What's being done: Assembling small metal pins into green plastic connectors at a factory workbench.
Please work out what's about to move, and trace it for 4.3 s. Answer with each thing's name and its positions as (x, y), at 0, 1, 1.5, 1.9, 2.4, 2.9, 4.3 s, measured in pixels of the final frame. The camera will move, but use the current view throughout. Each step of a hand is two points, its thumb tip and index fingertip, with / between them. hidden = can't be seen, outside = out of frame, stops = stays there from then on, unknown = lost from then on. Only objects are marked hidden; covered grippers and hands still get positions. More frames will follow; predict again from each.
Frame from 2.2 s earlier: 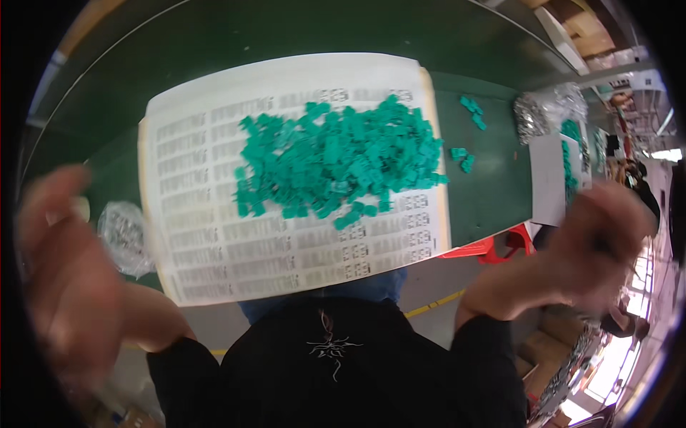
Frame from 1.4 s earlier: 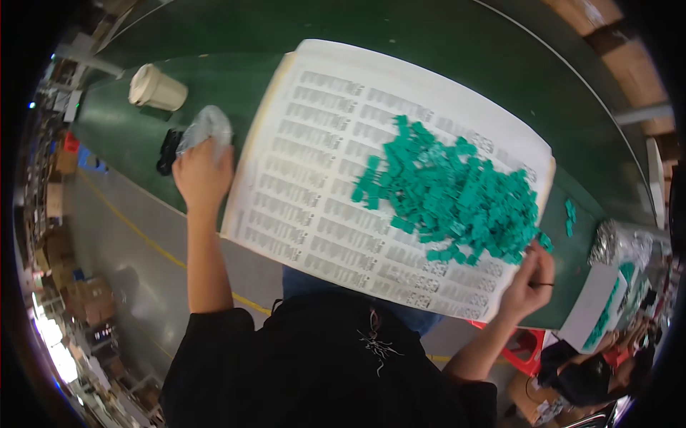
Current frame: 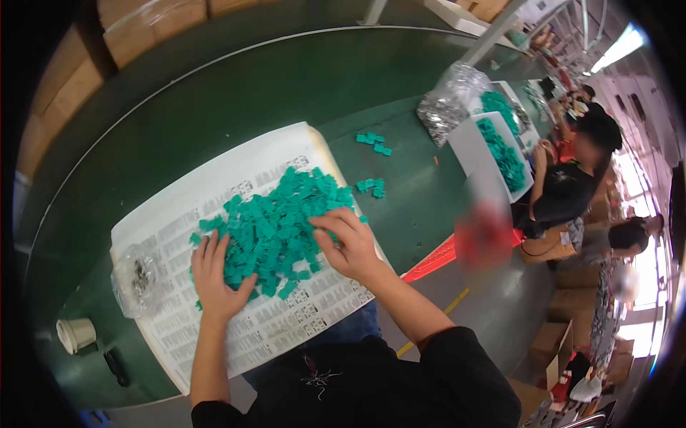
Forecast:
clear plastic bag of metal pins: (139, 280) (139, 280) (139, 280) (139, 280) (139, 280) (139, 260) (145, 273)
pile of green plastic connectors: (273, 230) (272, 247) (272, 241) (272, 241) (272, 241) (272, 241) (279, 237)
large printed paper sheet: (252, 257) (264, 247) (272, 252) (264, 252) (255, 255) stops
thin metal tweezers: (333, 239) (252, 176) (225, 154) (268, 132) (285, 138) hidden (217, 291)
left hand: (255, 276)/(227, 235) (215, 232)/(200, 207) (184, 205)/(177, 192) (161, 215)/(156, 200) (111, 253)/(103, 238) (124, 262)/(120, 250) (113, 290)/(112, 275)
right hand: (312, 237)/(310, 222) (235, 174)/(235, 150) (239, 183)/(240, 159) (279, 156)/(276, 137) (266, 153)/(270, 147) (150, 252)/(170, 233) (211, 300)/(200, 291)

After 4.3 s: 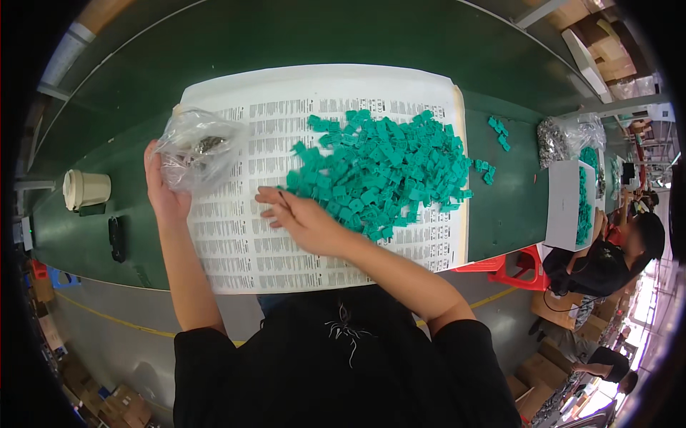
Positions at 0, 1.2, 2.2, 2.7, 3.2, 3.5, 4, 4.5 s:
clear plastic bag of metal pins: (200, 150) (226, 180) (206, 186) (215, 168) (221, 181) (219, 176) (218, 180) (206, 182)
pile of green plastic connectors: (381, 171) (385, 148) stops
thin metal tweezers: (284, 199) hidden hidden (289, 118) hidden hidden hidden hidden
left hand: (152, 158)/(157, 141) (218, 189)/(204, 157) (181, 187)/(181, 179) (170, 150)/(171, 134) (218, 165)/(225, 146) (216, 159)/(218, 144) (202, 154)/(205, 147) (192, 155)/(196, 149)
right hand: (274, 206)/(262, 191) (280, 156)/(288, 141) (261, 154)/(258, 138) (277, 151)/(281, 137) (243, 194)/(240, 175) (245, 194)/(242, 172) (253, 191)/(251, 176) (245, 187)/(240, 177)

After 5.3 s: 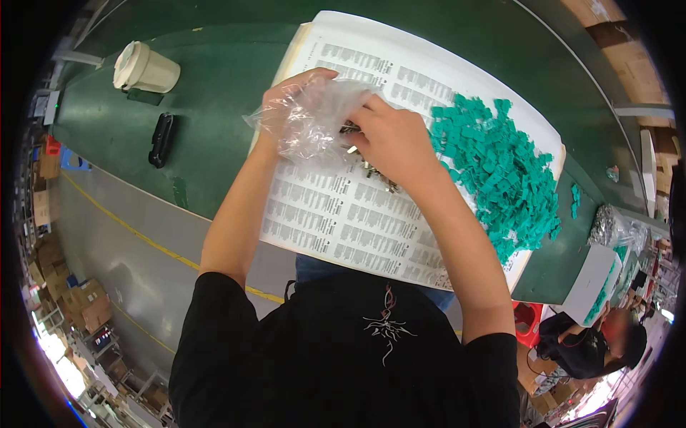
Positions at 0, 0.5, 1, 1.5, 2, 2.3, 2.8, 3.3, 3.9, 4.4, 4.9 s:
clear plastic bag of metal pins: (313, 122) (312, 119) (322, 116) (302, 116) (268, 109) (273, 97) (212, 92) (214, 101) stops
handful of small metal pins: (370, 166) (374, 162) (362, 147) (359, 152) (388, 154) (375, 143) (387, 153) stops
clear and orange wired housing: (613, 173) (613, 173) (613, 173) (613, 173) (613, 173) (613, 173) (613, 173) (578, 128) (603, 217) (531, 348) (351, 261)
left hand: (316, 87)/(329, 77) (303, 77)/(309, 70) (308, 77)/(315, 72) (286, 75)/(293, 70) (185, 99)/(181, 78) (285, 135)/(288, 94) (219, 105)/(213, 78) (401, 137)/(414, 108) (559, 10)/(562, 17) unknown
right hand: (345, 138)/(342, 121) (381, 156)/(379, 145) (363, 145)/(359, 130) (367, 148)/(365, 140) (428, 179)/(434, 162) (377, 182)/(379, 163) (511, 186)/(520, 178) (578, 115)/(587, 132) (574, 213)/(595, 182) (460, 300)/(461, 274) (340, 248)/(316, 228)

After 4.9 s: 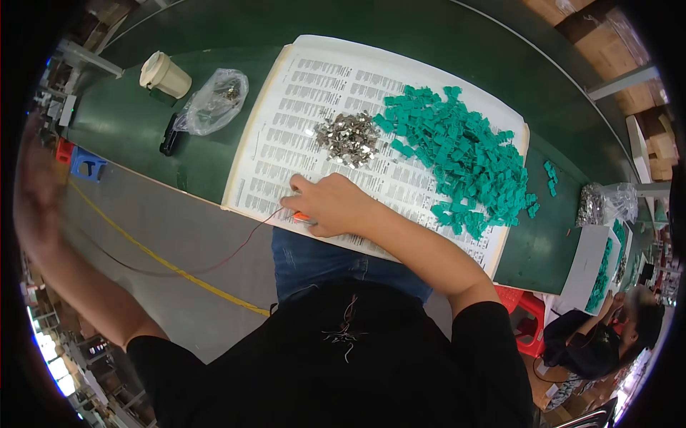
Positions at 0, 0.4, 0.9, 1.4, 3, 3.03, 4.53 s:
clear and orange wired housing: (311, 217) (333, 207) (353, 210) (347, 204) (332, 202) (331, 202) (339, 202)
thin metal tweezers: hidden (446, 218) (436, 207) (427, 196) (374, 172) (374, 173) (406, 152)
right hand: (311, 224)/(289, 204) (407, 205)/(388, 193) (337, 242)/(330, 244) (374, 194)/(376, 183) (370, 177)/(375, 166) (369, 178)/(374, 167) (409, 160)/(409, 149)

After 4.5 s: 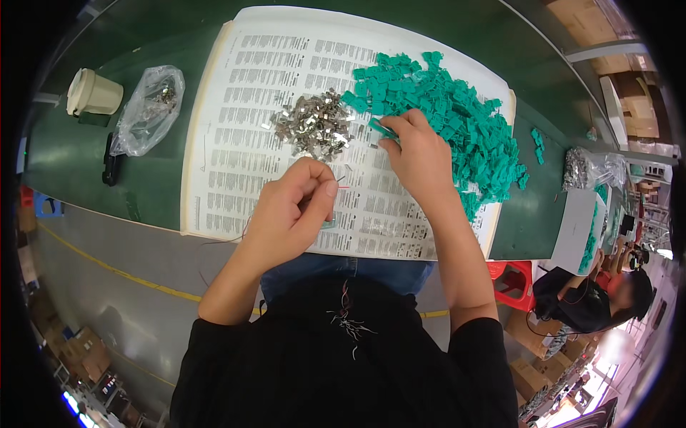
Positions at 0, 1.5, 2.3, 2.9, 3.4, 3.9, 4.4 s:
clear and orange wired housing: (322, 220) (284, 207) (304, 223) (316, 232) (325, 240) (332, 232) (336, 222)
clear and orange wired housing: hidden (589, 127) (589, 127) (589, 127) (589, 127) (589, 127) (561, 99)
single green plastic connector: (382, 128) (394, 193) (398, 178) stops
thin metal tweezers: (386, 133) (465, 209) (419, 195) hidden hidden hidden hidden
left hand: (330, 189)/(328, 192) (381, 208)/(375, 199) (348, 187)/(343, 187) (316, 188)/(312, 190) (334, 198)/(329, 198) (333, 166)/(324, 168) (304, 128)/(300, 138)
right hand: (390, 142)/(389, 129) (412, 208)/(411, 195) (397, 190)/(396, 185) outside outside (594, 243)/(594, 229) (541, 102)/(563, 105)

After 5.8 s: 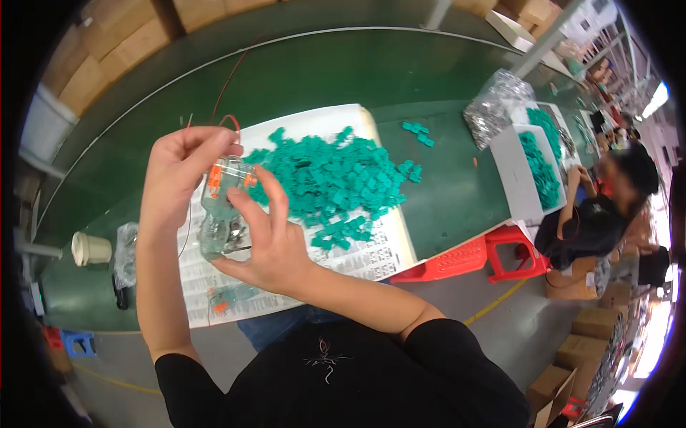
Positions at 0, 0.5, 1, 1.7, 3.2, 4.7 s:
clear and orange wired housing: (232, 297) (212, 302) (222, 297) (238, 291) (215, 295) (245, 281)
clear and orange wired housing: (226, 207) (208, 215) (147, 215) (178, 190) (184, 205) (184, 205)
thin metal tweezers: hidden (250, 109) hidden hidden (305, 239) (267, 224)
left hand: (227, 134)/(233, 134) (197, 176)/(197, 168) (138, 189)/(142, 191) (188, 161)/(185, 167) (256, 279)/(257, 281) (232, 275)/(232, 272)
right hand: (224, 259)/(240, 188) (225, 117)/(213, 128) (429, 6)/outside (453, 140)/(455, 144) (297, 247)/(301, 233) (271, 226)/(266, 219)

